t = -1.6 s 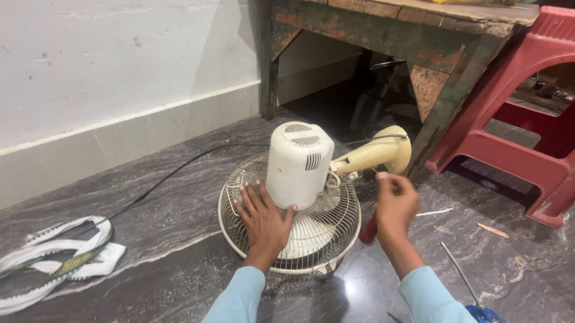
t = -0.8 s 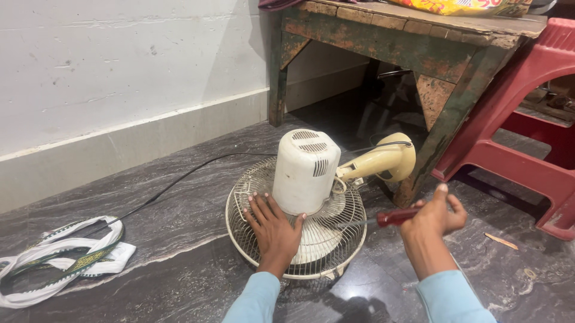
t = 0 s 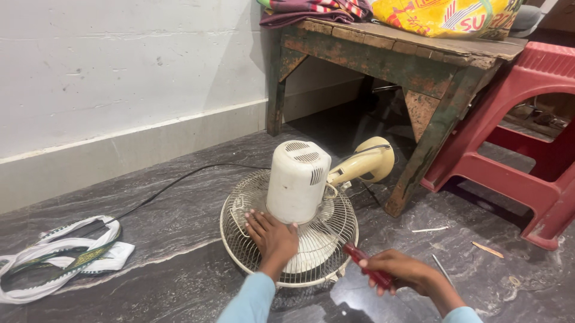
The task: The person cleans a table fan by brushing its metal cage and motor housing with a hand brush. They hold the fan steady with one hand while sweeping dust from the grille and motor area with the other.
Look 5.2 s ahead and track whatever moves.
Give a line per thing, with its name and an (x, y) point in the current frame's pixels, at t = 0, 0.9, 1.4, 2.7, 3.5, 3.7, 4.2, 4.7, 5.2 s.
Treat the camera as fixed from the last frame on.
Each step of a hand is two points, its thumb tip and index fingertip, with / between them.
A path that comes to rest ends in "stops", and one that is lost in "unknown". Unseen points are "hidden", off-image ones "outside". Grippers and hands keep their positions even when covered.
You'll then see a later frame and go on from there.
white table fan: (295, 206) (295, 206) (295, 206) (304, 207) (265, 194) (263, 193) (254, 190) (241, 197) (266, 203)
red-handled screwdriver: (352, 252) (375, 241) hidden (355, 260) stops
left hand: (292, 225)/(260, 211) (274, 224)/(249, 205) (355, 276)/(368, 240) (274, 257)/(279, 235) (274, 252)/(259, 231) (273, 250)/(265, 212) (280, 240)/(248, 221) (294, 210)/(283, 188) (304, 202)/(292, 182)
right hand: (364, 263)/(369, 274) (370, 246)/(378, 251) (361, 266)/(371, 244) (279, 239)/(287, 220) (272, 225)/(282, 204) (277, 231)/(288, 211) (274, 222)/(280, 203) (292, 198)/(286, 196) (294, 164)/(293, 164)

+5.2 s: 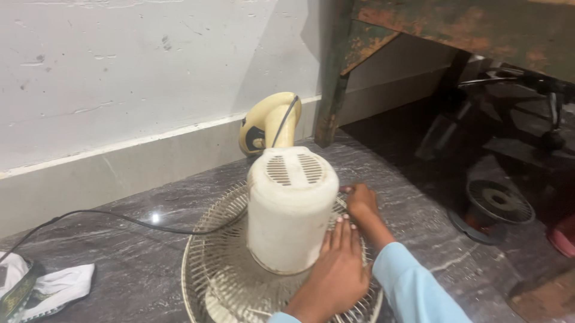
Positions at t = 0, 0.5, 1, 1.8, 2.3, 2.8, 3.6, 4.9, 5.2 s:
paintbrush with maroon handle: (344, 189) (356, 195) (367, 200) (455, 252) (432, 244) (486, 254) (458, 276) (446, 283) (438, 306)
left hand: (367, 263)/(349, 225) (370, 247)/(361, 224) (376, 257)/(357, 220) outside/(397, 307) outside/(360, 294) outside/(364, 276) outside/(363, 271) outside/(353, 266) outside/(354, 263)
right hand: (350, 189)/(348, 188) (335, 196)/(335, 180) (363, 205)/(369, 207) (435, 221)/(450, 240) (433, 224)/(423, 241) (495, 241)/(468, 243) (454, 262)/(432, 275) (450, 264)/(437, 285) (443, 279)/(437, 301)

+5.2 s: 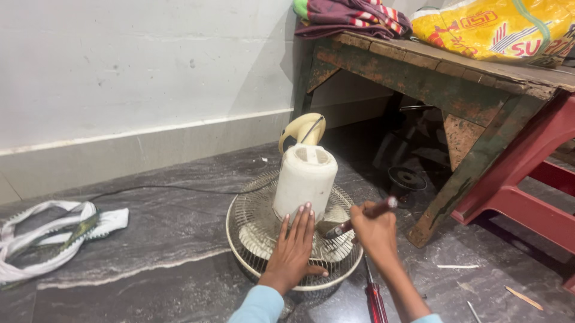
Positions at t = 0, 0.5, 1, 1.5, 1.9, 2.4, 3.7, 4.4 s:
paintbrush with maroon handle: (354, 220) (342, 213) (337, 226) (343, 217) (380, 230) (367, 222) (334, 219) (359, 223)
left hand: (327, 279)/(310, 210) (311, 258)/(268, 204) (296, 257)/(249, 214) (298, 263)/(251, 213) (298, 259)/(250, 215) (297, 258)/(248, 215) (302, 258)/(280, 220) (303, 258)/(282, 222)
right hand: (357, 205)/(355, 220) (345, 201)/(338, 206) (337, 214)/(333, 226) (350, 207)/(341, 213) (384, 220)/(377, 233) (372, 211)/(362, 219) (329, 211)/(324, 219) (351, 217)/(343, 220)

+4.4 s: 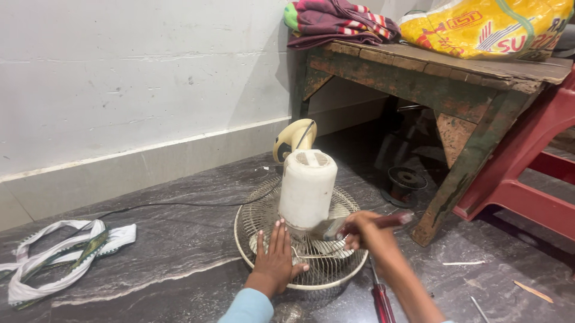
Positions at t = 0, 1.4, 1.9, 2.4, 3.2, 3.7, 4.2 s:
paintbrush with maroon handle: (361, 225) (368, 224) (371, 229) (380, 222) (380, 225) (370, 205) (373, 216)
right hand: (353, 219)/(345, 223) (367, 216)/(360, 219) (369, 221)/(366, 224) (382, 213)/(377, 214) (381, 217)/(372, 219) (368, 202)/(361, 200) (372, 209)/(364, 213)

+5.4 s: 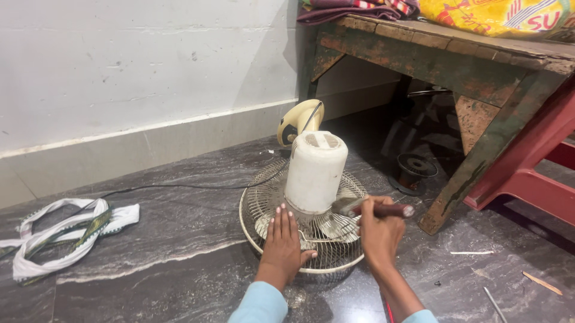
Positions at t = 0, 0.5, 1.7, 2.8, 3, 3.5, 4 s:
white table fan: (311, 197) (312, 197) (313, 194) (317, 188) stops
paintbrush with maroon handle: (368, 209) (372, 220) (370, 224) (374, 218) (365, 223) (350, 226) (355, 230)
left hand: (318, 250)/(290, 210) (325, 250)/(293, 210) (335, 250)/(303, 209) (329, 249)/(287, 213) (332, 261)/(294, 215) (314, 264)/(297, 215) (314, 266)/(300, 214)
right hand: (366, 202)/(361, 208) (370, 212)/(368, 214) (369, 216)/(368, 219) (371, 210)/(368, 213) (361, 217)/(361, 221) (343, 219)/(349, 221) (347, 221)/(352, 224)

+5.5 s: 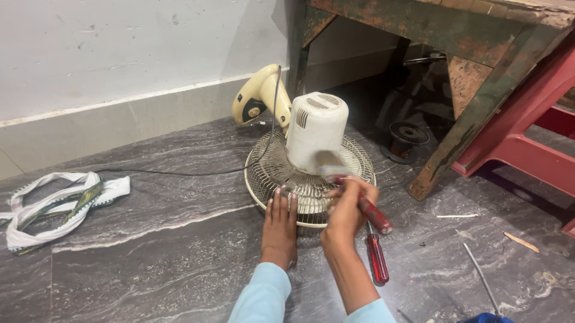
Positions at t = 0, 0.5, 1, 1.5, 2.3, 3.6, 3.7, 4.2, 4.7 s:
white table fan: (311, 160) (311, 159) (312, 159) (313, 156) (314, 153) (318, 151) stops
paintbrush with maroon handle: (350, 190) (295, 177) (340, 192) (342, 192) (337, 168) (355, 178) (342, 186) (317, 187) (326, 184)
left hand: (291, 233)/(294, 196) (293, 226)/(295, 196) (291, 231)/(296, 193) (305, 231)/(309, 192) (314, 210)/(273, 179) (289, 231)/(305, 202) (301, 230)/(314, 204) (301, 234)/(306, 211) (296, 229)/(305, 201)
right hand: (349, 182)/(350, 186) (289, 174)/(306, 181) (333, 182)/(340, 194) (336, 186)/(345, 194) (334, 162)/(336, 171) (344, 167)/(357, 176) (336, 171)/(351, 177) (310, 184)/(321, 181) (314, 180)/(326, 182)

